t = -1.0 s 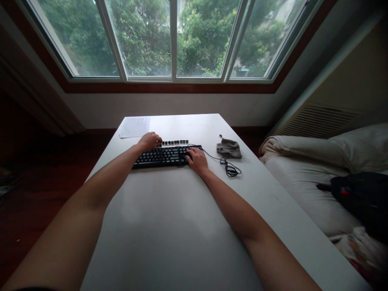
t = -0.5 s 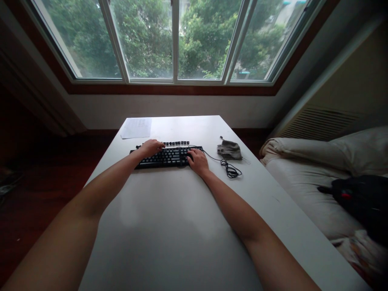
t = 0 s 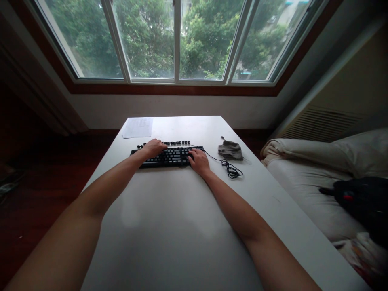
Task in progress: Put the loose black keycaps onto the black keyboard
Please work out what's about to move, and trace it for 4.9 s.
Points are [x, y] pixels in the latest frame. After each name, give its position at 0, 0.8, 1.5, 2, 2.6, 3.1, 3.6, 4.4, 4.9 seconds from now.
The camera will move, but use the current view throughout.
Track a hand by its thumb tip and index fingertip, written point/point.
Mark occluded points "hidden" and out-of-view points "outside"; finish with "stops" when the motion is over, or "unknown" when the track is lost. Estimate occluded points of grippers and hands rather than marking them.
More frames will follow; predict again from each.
left hand: [162, 151]/[164, 151] [166, 160]/[167, 152] [166, 154]/[166, 149] [166, 147]/[165, 151] [168, 148]/[167, 150] [157, 151]/[159, 150] stops

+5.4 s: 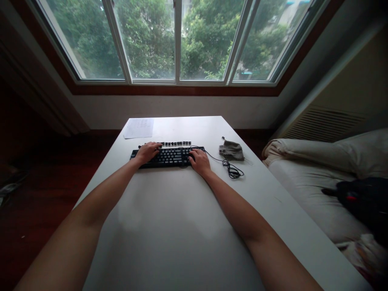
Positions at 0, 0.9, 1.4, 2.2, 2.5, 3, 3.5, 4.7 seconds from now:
left hand: [158, 152]/[162, 146] [158, 152]/[162, 149] [159, 152]/[162, 149] [160, 151]/[162, 149] [159, 149]/[160, 148] [159, 152]/[161, 151] [160, 152]/[161, 150] [146, 155]/[144, 150]

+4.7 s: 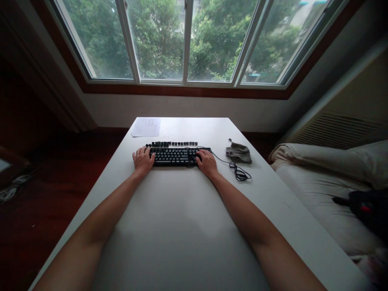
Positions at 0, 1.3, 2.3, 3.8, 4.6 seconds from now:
black keycap: hidden [167, 142] [163, 143] [161, 149] [160, 149]
left hand: [155, 154]/[152, 148] [151, 159]/[150, 151] stops
right hand: [197, 157]/[196, 153] [169, 144]/[167, 143] [165, 144]/[163, 143] [163, 151]/[161, 150] [163, 151]/[160, 150]

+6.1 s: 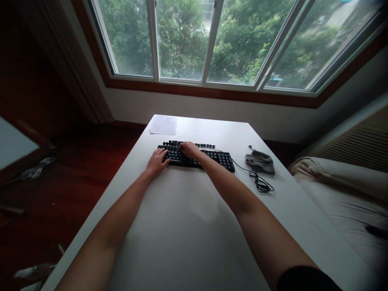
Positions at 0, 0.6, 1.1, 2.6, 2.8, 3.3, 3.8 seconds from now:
right hand: [182, 150]/[180, 150] [175, 138]/[179, 142] [173, 139]/[175, 143] [177, 149]/[176, 149] stops

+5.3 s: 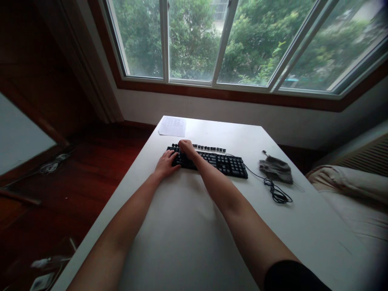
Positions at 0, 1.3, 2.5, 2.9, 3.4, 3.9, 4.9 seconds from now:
right hand: [179, 143]/[181, 146] [185, 147]/[185, 147] [184, 151]/[184, 151] stops

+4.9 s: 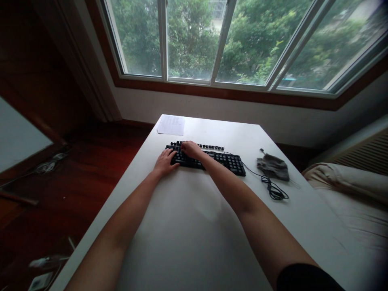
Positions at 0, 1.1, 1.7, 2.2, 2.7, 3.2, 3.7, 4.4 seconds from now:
right hand: [182, 151]/[181, 150] [182, 143]/[185, 146] [185, 142]/[185, 144] [184, 145]/[183, 143] [184, 146]/[184, 145] [182, 145]/[180, 144] [179, 149]/[179, 149] [180, 149]/[180, 149]

